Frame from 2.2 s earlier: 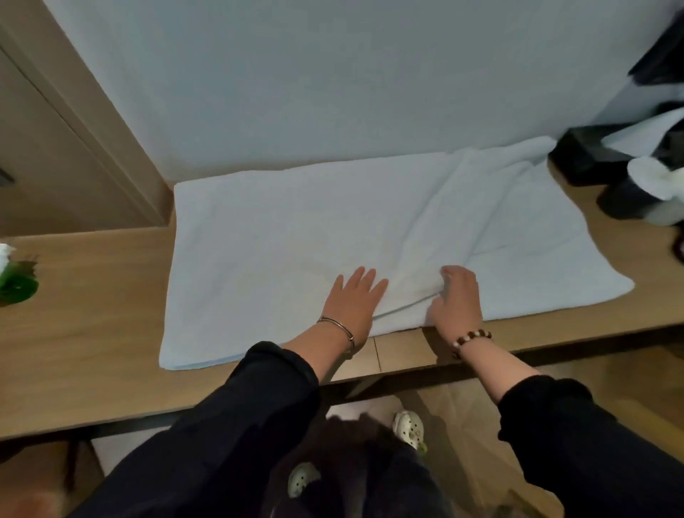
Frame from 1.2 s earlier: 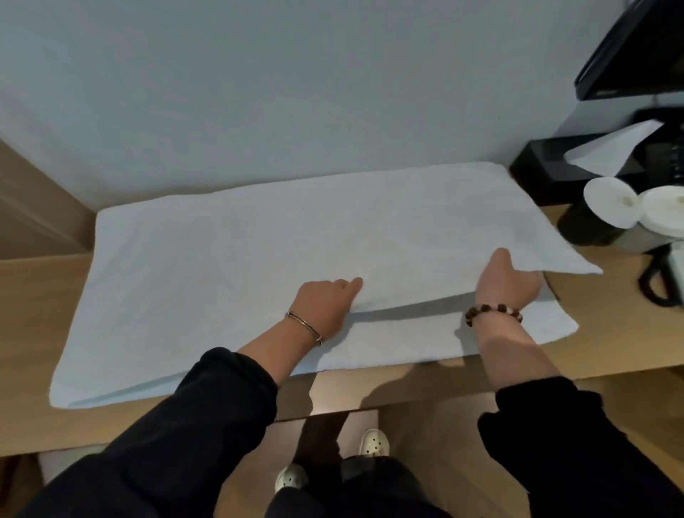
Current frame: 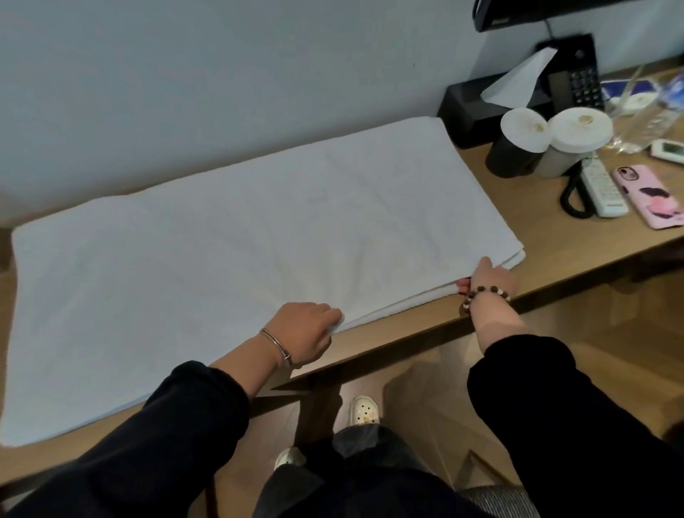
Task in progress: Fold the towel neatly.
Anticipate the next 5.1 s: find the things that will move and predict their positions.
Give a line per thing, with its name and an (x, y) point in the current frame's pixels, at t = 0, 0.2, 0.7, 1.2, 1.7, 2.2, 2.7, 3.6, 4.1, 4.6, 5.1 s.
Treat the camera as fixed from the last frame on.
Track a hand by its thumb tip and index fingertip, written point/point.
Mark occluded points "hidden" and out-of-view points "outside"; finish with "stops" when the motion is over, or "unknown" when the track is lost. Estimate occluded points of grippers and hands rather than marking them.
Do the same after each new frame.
white bath towel: (262, 262) (258, 264) (261, 261) (255, 265) (267, 257) (274, 248) (270, 251) (279, 252) (282, 243) stops
left hand: (330, 324)/(334, 320) (332, 324)/(334, 319) (325, 334)/(321, 331) (335, 284)/(336, 261) (371, 259)/(373, 233) (413, 271)/(417, 239) (411, 272)/(416, 240) (360, 194)/(356, 182) (354, 199)/(346, 172) stops
right hand: (484, 262)/(472, 277) (475, 271)/(519, 241) (384, 299)/(378, 291) (429, 256)/(422, 251) (440, 242)/(434, 238) (497, 218)/(495, 226) (482, 234)/(495, 241) (414, 201)/(410, 191) (418, 159)/(437, 135) (427, 129)/(438, 133) (435, 180)/(449, 194)

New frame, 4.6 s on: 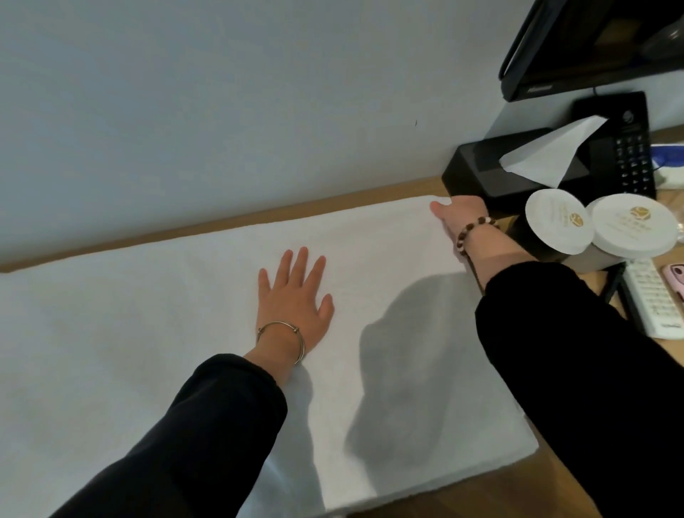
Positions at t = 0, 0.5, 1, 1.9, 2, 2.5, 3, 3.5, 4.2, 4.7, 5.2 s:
white bath towel: (230, 352) (227, 349) (220, 347) (202, 378) (197, 385) (199, 382) (188, 391) (149, 411) (100, 442) (114, 433) (125, 445)
left hand: (327, 290)/(320, 251) (326, 291)/(320, 252) (324, 290)/(318, 253) (310, 350)/(311, 309) (283, 386)/(284, 340) (123, 455)/(111, 406) outside outside outside outside outside
right hand: (429, 201)/(442, 202) (435, 272)/(452, 283) (428, 291)/(447, 254) (435, 358)/(448, 321) (436, 352)/(454, 316) (287, 402)/(298, 351) (168, 451)/(176, 393) (45, 503)/(61, 439) outside/(27, 455) outside/(49, 495) outside/(37, 448)

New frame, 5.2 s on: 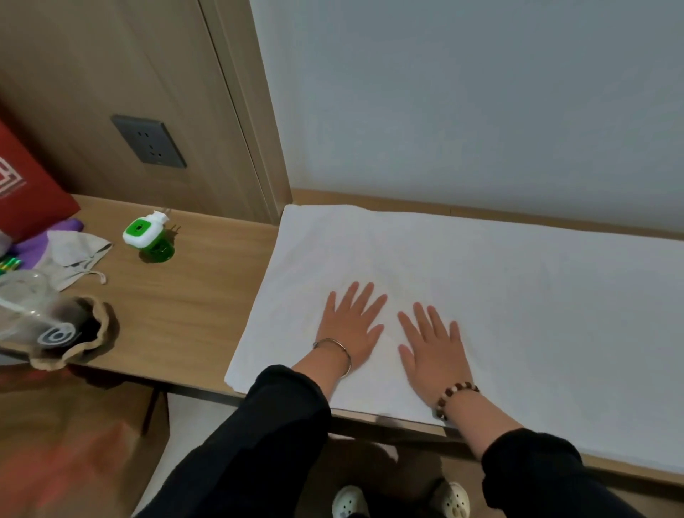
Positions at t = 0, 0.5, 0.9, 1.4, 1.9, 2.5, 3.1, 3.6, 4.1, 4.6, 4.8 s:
white bath towel: (486, 326) (463, 315) (442, 291) (441, 291) (446, 308) (461, 315) (491, 319) (547, 319) (528, 321) (548, 359) (542, 354)
left hand: (380, 320)/(383, 289) (367, 274)/(368, 246) (362, 228)/(359, 205) (352, 246)/(347, 220) (325, 272)/(316, 248) (282, 301)/(251, 301) (293, 290)/(285, 284) (444, 273)/(437, 262) (506, 315)/(501, 297) (505, 346)/(505, 322) (501, 333)/(503, 308)
right hand: (405, 343)/(403, 308) (423, 284)/(431, 257) (408, 244)/(413, 220) (408, 244)/(416, 219) (404, 249)/(414, 226) (371, 317)/(374, 284) (395, 336)/(416, 296) (479, 285)/(475, 288) (559, 288)/(536, 274) (557, 341)/(571, 344) (563, 343)/(566, 331)

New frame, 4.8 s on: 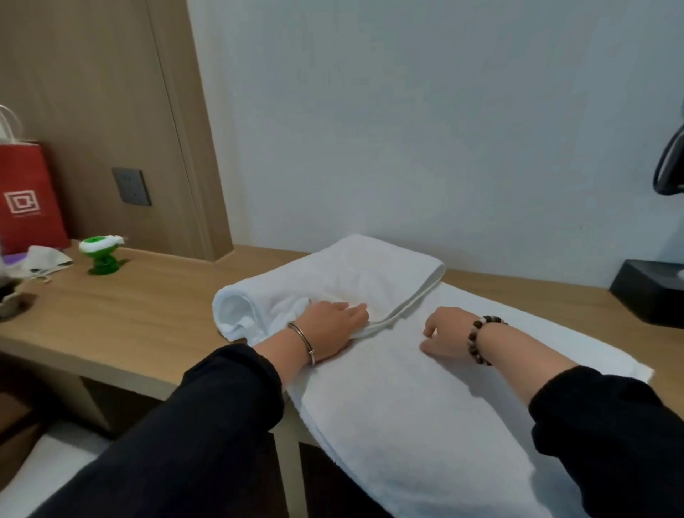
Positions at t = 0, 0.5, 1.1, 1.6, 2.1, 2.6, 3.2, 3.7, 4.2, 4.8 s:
white bath towel: (406, 358) (399, 391) (388, 376) (376, 328) (356, 325) (345, 358) (342, 344) (341, 308) (339, 323) (336, 329)
left hand: (357, 325)/(364, 305) (336, 336)/(341, 333) (341, 328)/(349, 299) (334, 293)/(333, 274) (288, 271)/(301, 260) (255, 261)/(275, 253) (288, 377)/(291, 333) (291, 326)/(304, 301) (244, 293)/(281, 276) (252, 373)/(286, 336)
right hand: (421, 341)/(436, 340) (408, 372)/(424, 380) (424, 339)/(410, 304) (404, 303)/(392, 278) (389, 273)/(376, 256) (410, 258)/(386, 246) (392, 372)/(374, 331) (399, 324)/(373, 297) (417, 280)/(388, 261) (428, 366)/(390, 335)

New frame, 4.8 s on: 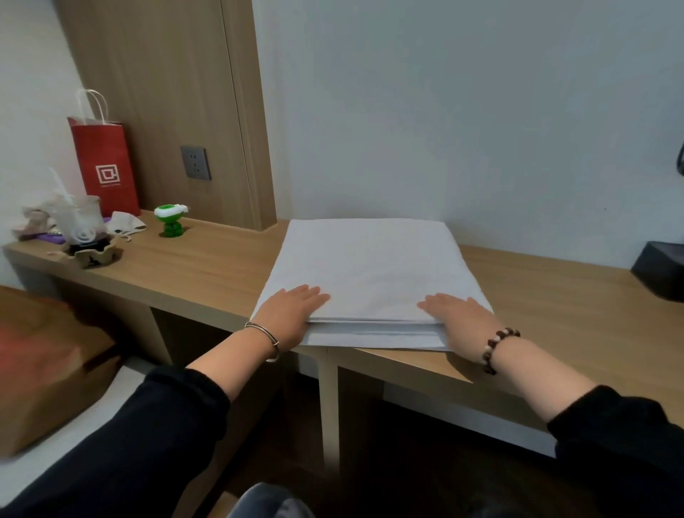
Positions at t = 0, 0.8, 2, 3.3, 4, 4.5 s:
left hand: (303, 310)/(329, 284) (320, 318)/(334, 289) (351, 318)/(357, 293) (363, 289)/(358, 293) (385, 305)/(377, 275) (261, 295)/(260, 306)
right hand: (449, 314)/(418, 288) (452, 314)/(419, 287) (444, 315)/(411, 287) (484, 278)/(482, 298) (420, 265)/(417, 247) (392, 284)/(391, 269)

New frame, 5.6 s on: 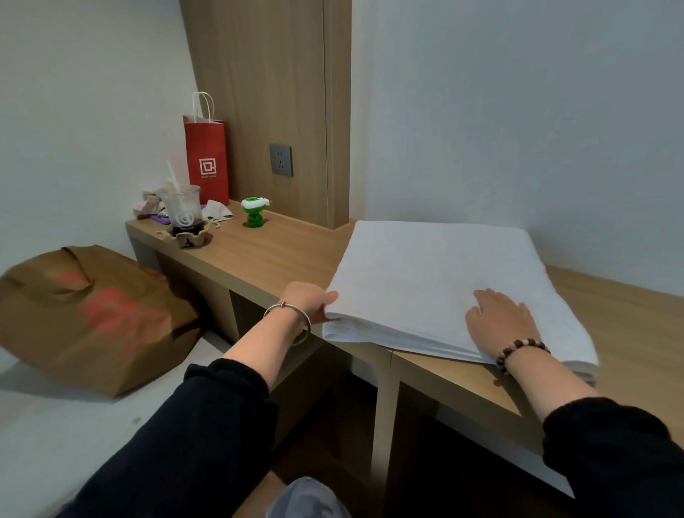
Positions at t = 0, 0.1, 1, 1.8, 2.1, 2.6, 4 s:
white bath towel: (451, 286) (450, 287) (444, 288) (446, 285) (445, 287) (455, 305) (464, 296)
left hand: (334, 296)/(330, 299) (334, 302)/(328, 309) (336, 299)/(331, 305) (350, 282)/(351, 267) (407, 303)/(410, 283) (438, 302)/(433, 288) (481, 359)/(470, 311)
right hand: (477, 305)/(476, 290) (477, 305)/(477, 293) (388, 327)/(374, 317) (451, 288)/(446, 297) (499, 304)/(498, 307) (529, 298)/(510, 297) (580, 365)/(600, 332)

